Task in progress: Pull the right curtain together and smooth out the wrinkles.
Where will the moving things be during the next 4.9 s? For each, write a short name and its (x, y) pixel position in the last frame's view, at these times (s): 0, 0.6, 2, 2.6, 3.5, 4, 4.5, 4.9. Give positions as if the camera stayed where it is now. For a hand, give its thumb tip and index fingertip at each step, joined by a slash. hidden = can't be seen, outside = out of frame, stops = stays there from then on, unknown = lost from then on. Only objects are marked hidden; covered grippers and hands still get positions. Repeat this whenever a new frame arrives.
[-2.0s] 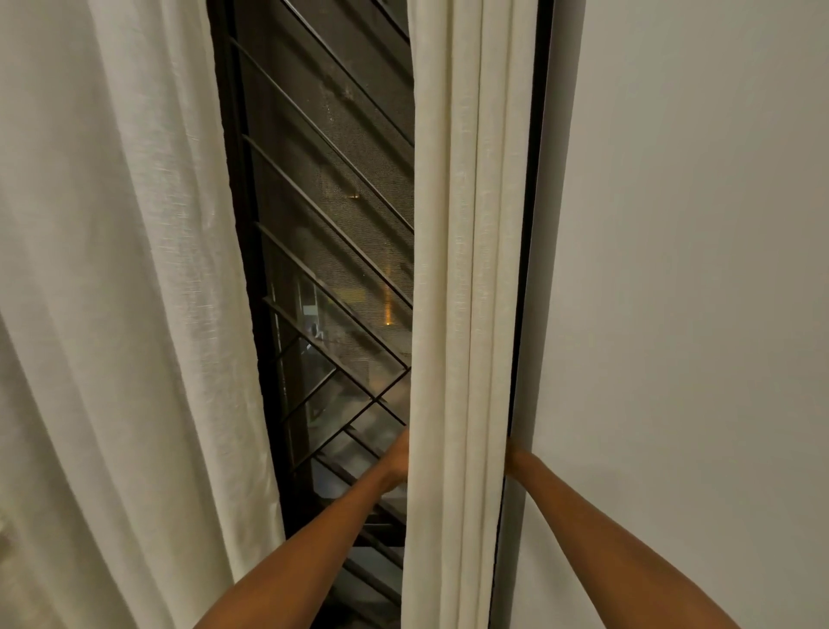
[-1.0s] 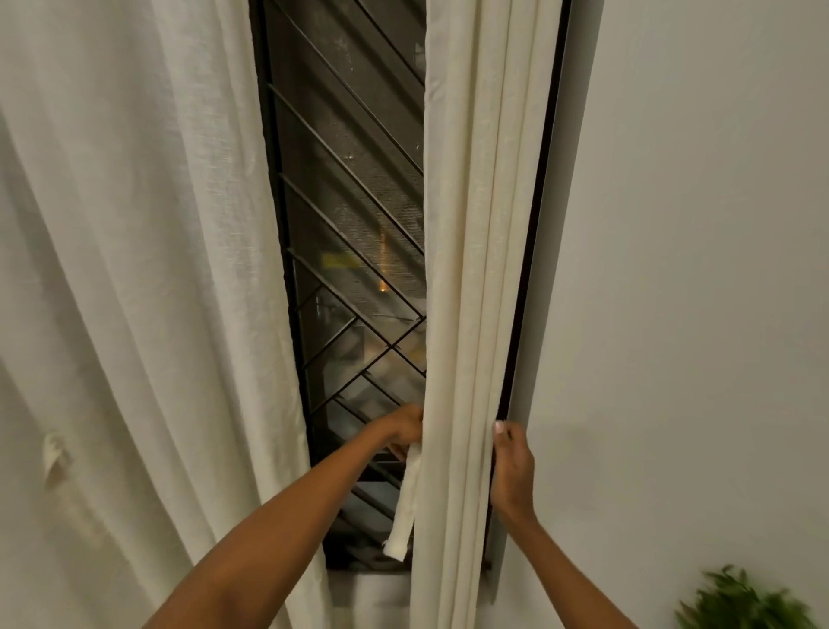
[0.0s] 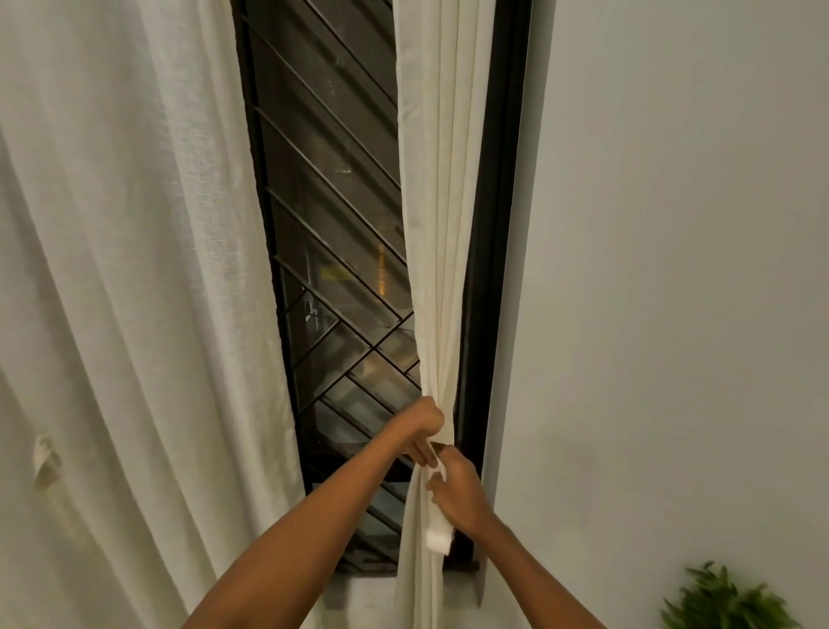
white curtain panel: (438, 324) (434, 313) (453, 304) (445, 296) (442, 300) (435, 300) (441, 278) (436, 196)
white fabric tie-back strap: (439, 512) (466, 444) (445, 448) (431, 439) (429, 437) (425, 433) (432, 427) (432, 427)
left hand: (432, 428)/(430, 423) (428, 434)/(441, 411) (424, 390)/(443, 400) (429, 404)/(427, 401) (414, 407)/(416, 408) (408, 391)/(409, 391) (422, 364)/(408, 364) outside
right hand: (434, 475)/(426, 455) (494, 438)/(492, 433) (450, 388)/(441, 397) (445, 394)/(440, 395) (430, 389)/(427, 389) (456, 382)/(441, 385) (464, 365)/(463, 362) (496, 6)/outside

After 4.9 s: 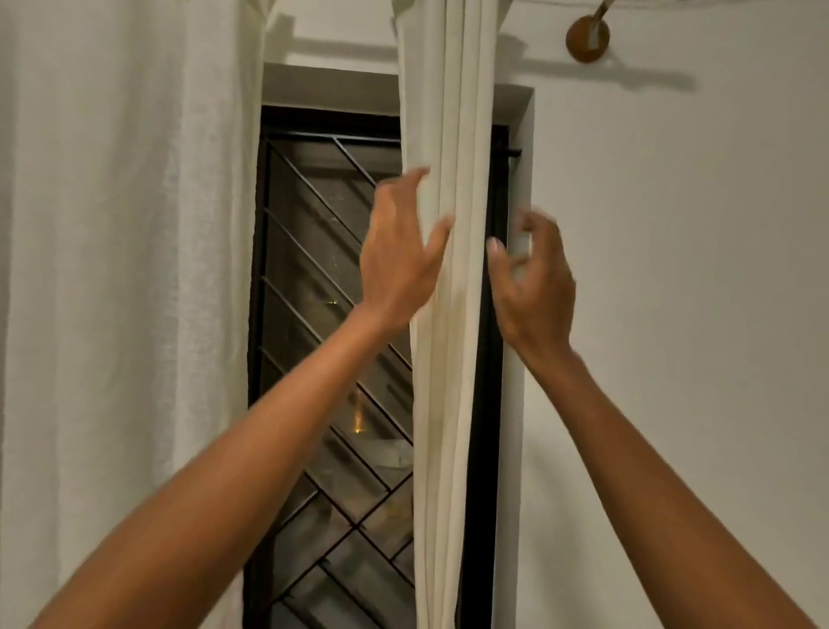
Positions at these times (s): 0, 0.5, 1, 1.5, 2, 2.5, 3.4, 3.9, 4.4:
white curtain panel: (443, 389) (440, 423) (429, 432) (442, 451) (440, 505) (436, 538) (457, 565) (457, 574) (458, 582)
left hand: (453, 211)/(425, 169) (423, 256)/(428, 226) (436, 263)/(446, 235) (434, 430)/(440, 435) (448, 576)/(442, 592) (443, 610)/(440, 622) (480, 623)/(428, 574) outside outside
right hand: (498, 238)/(522, 210) (485, 298)/(479, 241) (480, 300)/(461, 272) (458, 450)/(457, 448) outside outside outside unknown

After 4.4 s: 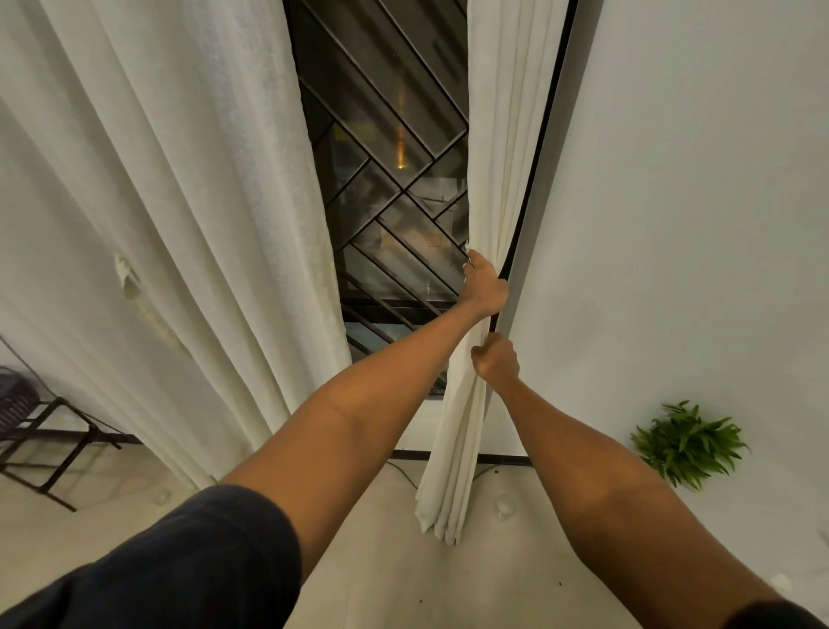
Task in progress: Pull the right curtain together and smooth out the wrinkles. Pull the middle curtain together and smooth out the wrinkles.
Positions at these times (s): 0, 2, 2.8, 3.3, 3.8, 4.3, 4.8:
white curtain panel: (490, 220) hidden hidden (485, 177) (479, 28) outside outside

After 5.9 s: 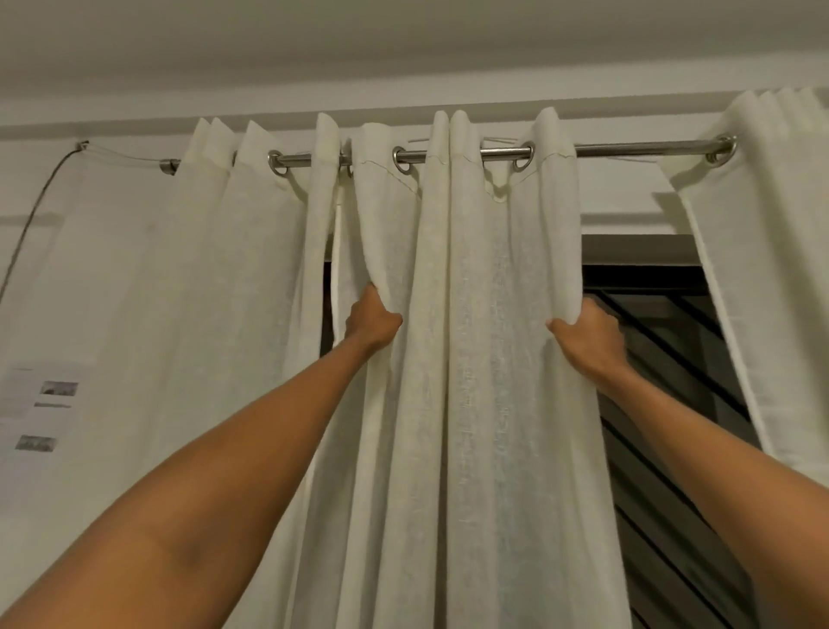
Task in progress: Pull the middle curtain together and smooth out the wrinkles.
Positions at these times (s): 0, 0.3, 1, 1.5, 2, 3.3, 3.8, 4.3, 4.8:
white curtain panel: (466, 376) (525, 372) (496, 351) (487, 355) (488, 346) (475, 369) (464, 375) (458, 389) (470, 393)
left hand: (411, 311)/(389, 287) (528, 296)/(519, 262) (449, 269)/(457, 277) (467, 243)/(456, 234) (475, 219)/(488, 215) (469, 241)/(449, 202) (478, 264)/(465, 233) (450, 287)/(449, 307) (526, 291)/(478, 310)
right hand: (554, 318)/(564, 312) (567, 297)/(557, 315) (539, 283)/(550, 267) (512, 269)/(530, 246) (504, 218)/(500, 206) (504, 294)/(509, 229) (489, 300)/(482, 259) (458, 335)/(452, 301) (441, 357)/(465, 376)

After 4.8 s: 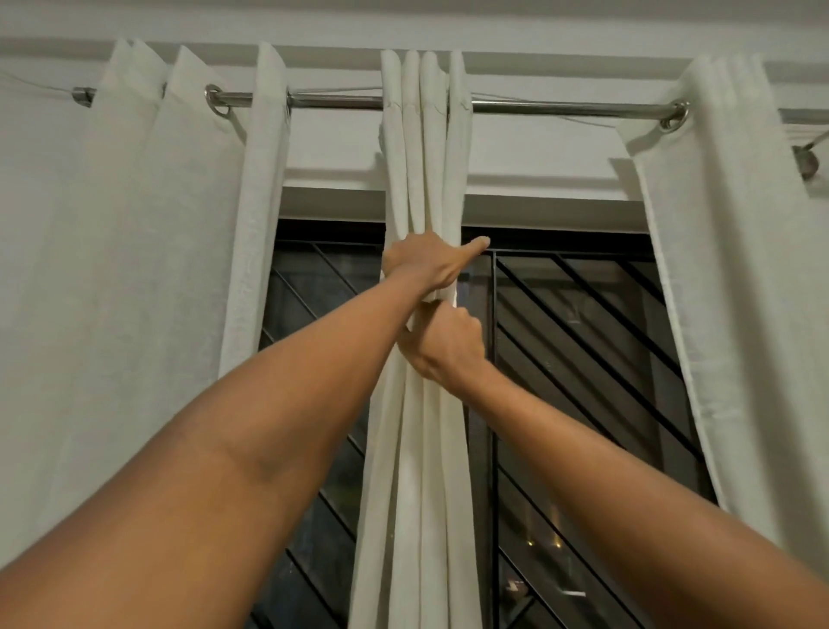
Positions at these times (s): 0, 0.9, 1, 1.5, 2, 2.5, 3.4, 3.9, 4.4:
white curtain panel: (422, 350) (409, 419) (409, 444) (407, 500) (398, 608) outside (417, 575) (420, 545) (404, 543)
left hand: (480, 247)/(432, 267) (418, 327)/(422, 331) (415, 357)/(420, 362) (417, 440)/(414, 450) (420, 501)/(418, 515) (429, 523)/(432, 533) outside outside (409, 615)/(387, 574)
right hand: (392, 313)/(417, 333) (386, 483)/(401, 509) (388, 502)/(400, 526) (393, 530)/(402, 542) outside outside (444, 590)/(442, 582) (478, 598)/(494, 575) (436, 591)/(454, 597)

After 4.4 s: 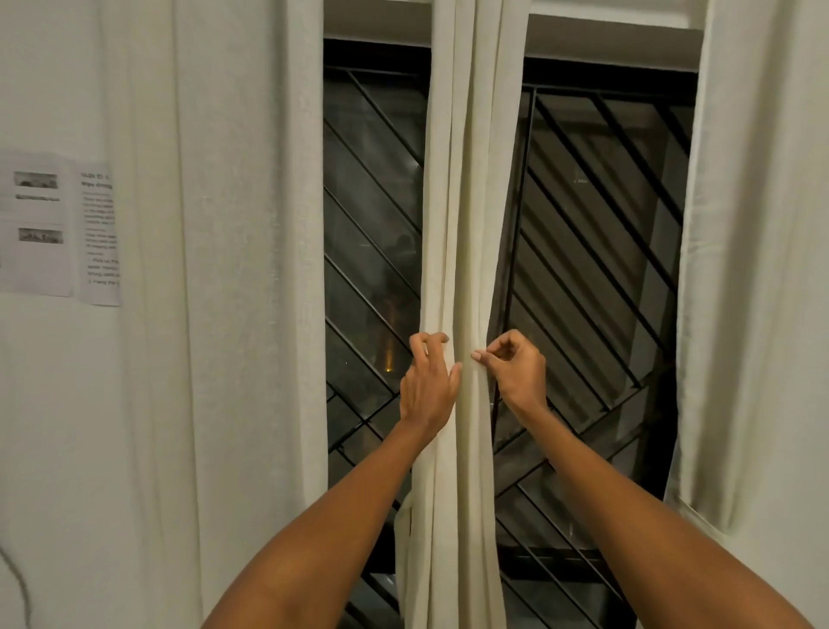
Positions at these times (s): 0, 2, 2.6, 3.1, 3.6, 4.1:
white curtain panel: (456, 324) (444, 434) (434, 460) (435, 527) (436, 527) (432, 599)
left hand: (459, 364)/(444, 342) (463, 482)/(439, 466) unknown
right hand: (478, 350)/(491, 353) (438, 473)/(450, 464) (436, 499)/(443, 496) (437, 572)/(442, 576) (432, 575)/(436, 585) (435, 585)/(433, 601)

